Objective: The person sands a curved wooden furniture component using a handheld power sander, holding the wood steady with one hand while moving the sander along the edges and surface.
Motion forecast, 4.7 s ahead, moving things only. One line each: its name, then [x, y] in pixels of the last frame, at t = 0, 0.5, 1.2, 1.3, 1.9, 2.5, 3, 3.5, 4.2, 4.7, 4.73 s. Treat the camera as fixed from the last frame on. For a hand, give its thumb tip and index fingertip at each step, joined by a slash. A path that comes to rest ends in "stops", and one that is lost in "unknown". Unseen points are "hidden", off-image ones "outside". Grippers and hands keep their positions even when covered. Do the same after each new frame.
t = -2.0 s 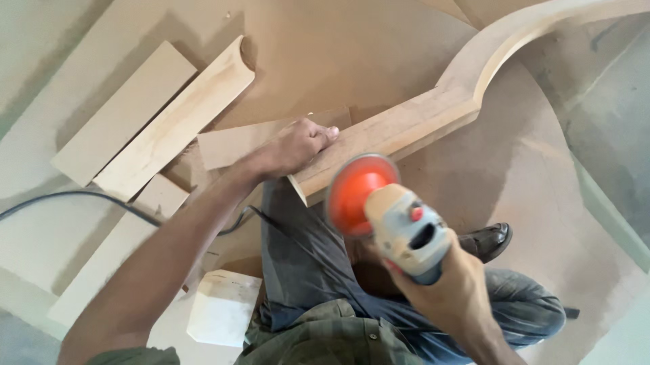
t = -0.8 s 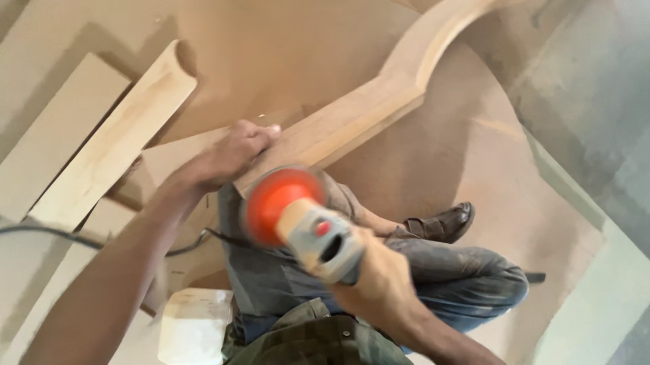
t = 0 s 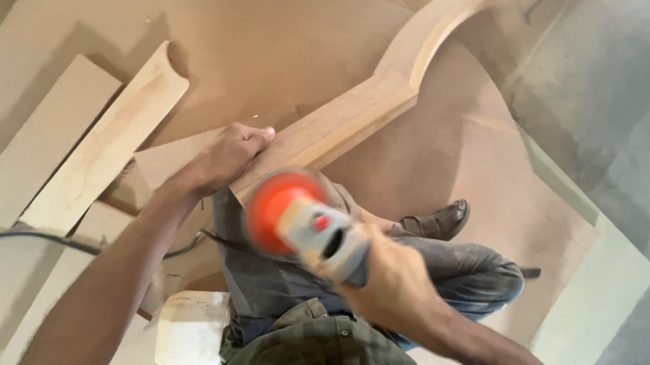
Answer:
handheld power sander with orange disc: [325, 241] [464, 149] [430, 159] [453, 149] [396, 172] [383, 187] [381, 196] [410, 192] [393, 202] [378, 208] [395, 194]
long curved wooden furniture piece: [386, 93] [390, 87] [370, 98] [373, 98] [362, 92] [369, 95] [390, 89] [392, 89] [388, 87] [393, 90] [394, 89]
left hand: [270, 131]/[256, 163] [268, 137]/[261, 165] [262, 130]/[259, 162] [264, 131]/[262, 163] [248, 130]/[255, 153] [252, 126]/[259, 153] [268, 126]/[259, 159] [276, 128]/[267, 157] stops
right hand: [334, 270]/[353, 229] [440, 172]/[456, 148] [406, 184]/[425, 161] [430, 171]/[447, 153] [376, 205]/[407, 170] [369, 215]/[399, 180] [360, 230]/[392, 198] [381, 216]/[402, 190] [366, 229]/[391, 204] [368, 248]/[388, 215] [382, 235]/[402, 204]

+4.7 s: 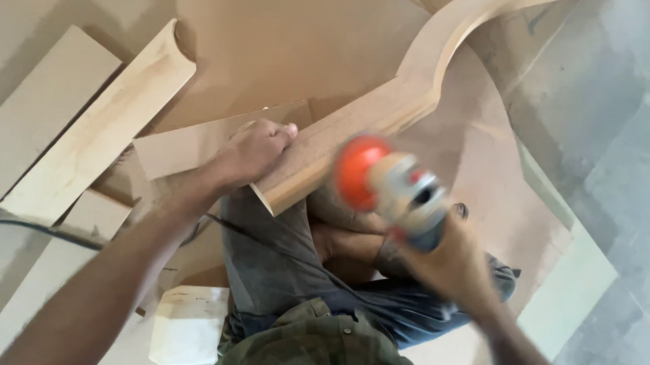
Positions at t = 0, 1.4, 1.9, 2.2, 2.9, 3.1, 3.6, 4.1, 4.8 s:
handheld power sander with orange disc: [408, 199] [454, 216] [363, 231] [356, 229] [385, 222] [424, 189] [492, 206] [480, 236] [485, 249]
long curved wooden furniture piece: [414, 93] [423, 96] [411, 95] [415, 95] [401, 103] [397, 102] [432, 94] [411, 120] [394, 101]
left hand: [293, 127]/[279, 153] [278, 150]/[293, 142] [266, 144]/[284, 137] [267, 145]/[284, 136] [258, 148]/[271, 141] [256, 150]/[269, 142] [294, 202]/[284, 153] [294, 231]/[284, 164] [243, 190]/[225, 149]
right hand: [394, 239]/[414, 209] [434, 241]/[440, 222] [357, 271]/[375, 234] [361, 266]/[384, 213] [388, 255]/[409, 211] [413, 223]/[432, 198] [488, 219]/[476, 198] [489, 249]/[467, 225] [519, 263]/[479, 230]

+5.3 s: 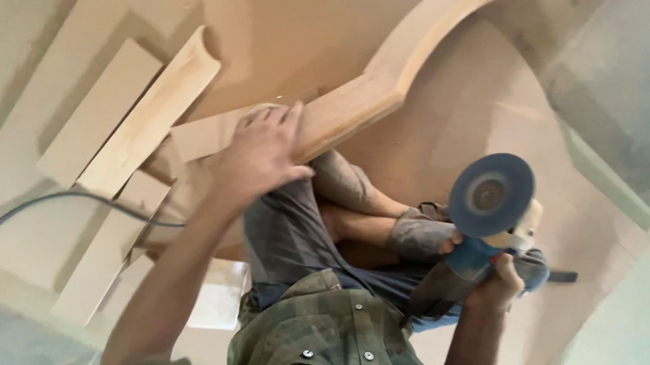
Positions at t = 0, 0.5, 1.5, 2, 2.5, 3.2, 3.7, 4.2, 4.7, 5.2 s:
handheld power sander with orange disc: [477, 248] [494, 255] [486, 197] [351, 194] [395, 134] [496, 144] [406, 181] [439, 188] [413, 201] [313, 214]
long curved wooden furniture piece: [384, 83] [328, 104] [323, 112] [325, 108] [355, 94] [342, 94] [300, 114] [308, 113] [300, 121] [328, 113]
left hand: [308, 176]/[294, 104] [241, 224]/[231, 155] [212, 243]/[216, 169] [210, 243]/[214, 171] [204, 268]/[207, 195] [185, 268]/[185, 186] [150, 244]/[148, 192] [171, 238]/[183, 200] [98, 225]/[115, 191] [93, 217]/[111, 201]
right hand: [508, 259]/[481, 224] [528, 265]/[493, 232] [482, 203]/[470, 183] [349, 235]/[367, 166] [389, 163]/[419, 114] [472, 163]/[510, 125] [386, 211]/[414, 154] [416, 206]/[443, 165] [392, 224]/[422, 168] [315, 254]/[337, 178]

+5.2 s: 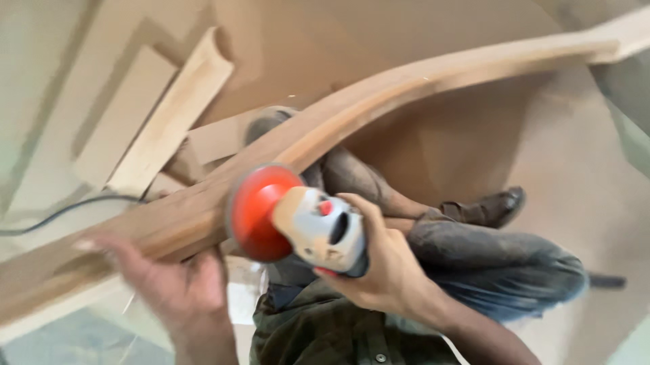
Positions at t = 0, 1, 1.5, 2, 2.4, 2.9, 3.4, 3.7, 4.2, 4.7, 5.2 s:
handheld power sander with orange disc: [320, 231] [507, 154] [320, 239] [529, 104] [526, 168] [315, 225] [450, 129] [591, 117] [413, 194] [352, 211] [560, 121]
long curved wooden furniture piece: [340, 117] [337, 104] [334, 108] [364, 106] [340, 120] [335, 122] [355, 114] [360, 108] [335, 117] [345, 111] [349, 112]
left hand: [91, 246]/[123, 215] [161, 235]/[154, 210] [167, 233]/[160, 207] [168, 231]/[164, 213] [145, 226]/[139, 206] [124, 224]/[133, 206] [148, 224]/[138, 213] [162, 234]/[151, 215] [185, 244]/[172, 211] [183, 249]/[168, 216] [188, 254]/[168, 219]
right hand: [322, 274]/[346, 192] [477, 178]/[515, 134] [329, 276]/[341, 198] [508, 130]/[563, 92] [494, 188]/[538, 143] [314, 270]/[341, 187] [441, 161]/[485, 118] [558, 136]/[621, 110] [400, 233]/[429, 169] [364, 253]/[385, 182] [529, 140]/[587, 106]

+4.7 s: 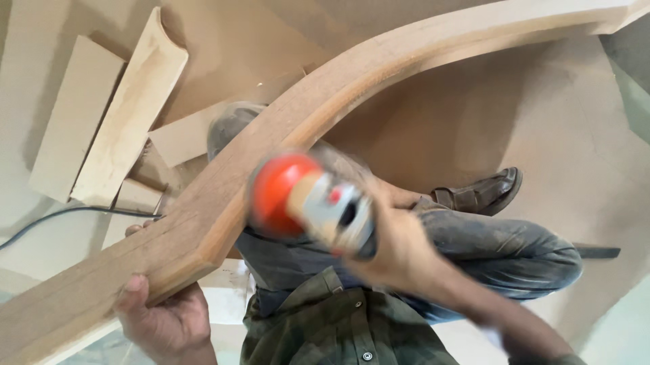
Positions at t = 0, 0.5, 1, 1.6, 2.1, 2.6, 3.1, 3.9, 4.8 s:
handheld power sander with orange disc: [330, 211] [557, 95] [286, 269] [562, 110] [518, 201] [529, 202] [518, 213] [505, 216] [489, 209]
long curved wooden furniture piece: [315, 101] [318, 103] [313, 105] [326, 102] [319, 90] [330, 76] [327, 89] [290, 98] [298, 135]
left hand: [142, 274]/[131, 234] [147, 280]/[130, 239] [112, 280]/[125, 237] [137, 284]/[133, 238] [171, 255]/[180, 236] [311, 159]/[276, 71] [230, 236]/[181, 162] [220, 267]/[165, 207] [227, 332]/[191, 247]
right hand: [345, 254]/[364, 177] [523, 118]/[589, 76] [306, 303]/[310, 223] [533, 133]/[574, 108] [562, 217]/[507, 194] [573, 226]/[515, 190] [564, 232]/[501, 200] [555, 234]/[497, 198] [456, 235]/[506, 173]

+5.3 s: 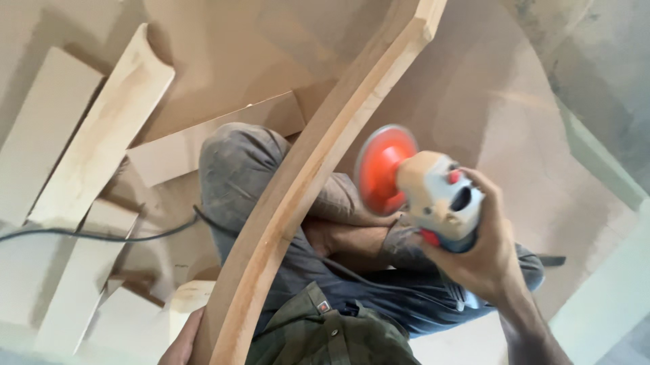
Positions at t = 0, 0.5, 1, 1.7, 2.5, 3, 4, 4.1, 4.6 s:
handheld power sander with orange disc: [439, 203] [343, 227] [520, 83] [453, 205] [529, 221] [565, 225] [531, 247] [496, 241] [366, 249]
long curved wooden furniture piece: [313, 157] [320, 148] [324, 163] [316, 158] [352, 181] [325, 192] [302, 193] [301, 194] [279, 212]
left hand: [203, 325]/[208, 297] [213, 312]/[216, 288] [225, 352]/[214, 298] [233, 302]/[225, 300] [308, 273]/[306, 246] [344, 196]/[365, 166] [278, 272]/[262, 179] [272, 270]/[264, 180] [261, 269]/[273, 182]
right hand: [420, 239]/[466, 168] [366, 262]/[365, 189] [483, 109]/[547, 40] [427, 241]/[474, 165] [496, 240]/[557, 187] [529, 240]/[595, 204] [490, 268]/[564, 207] [462, 267]/[529, 204] [373, 282]/[392, 215]

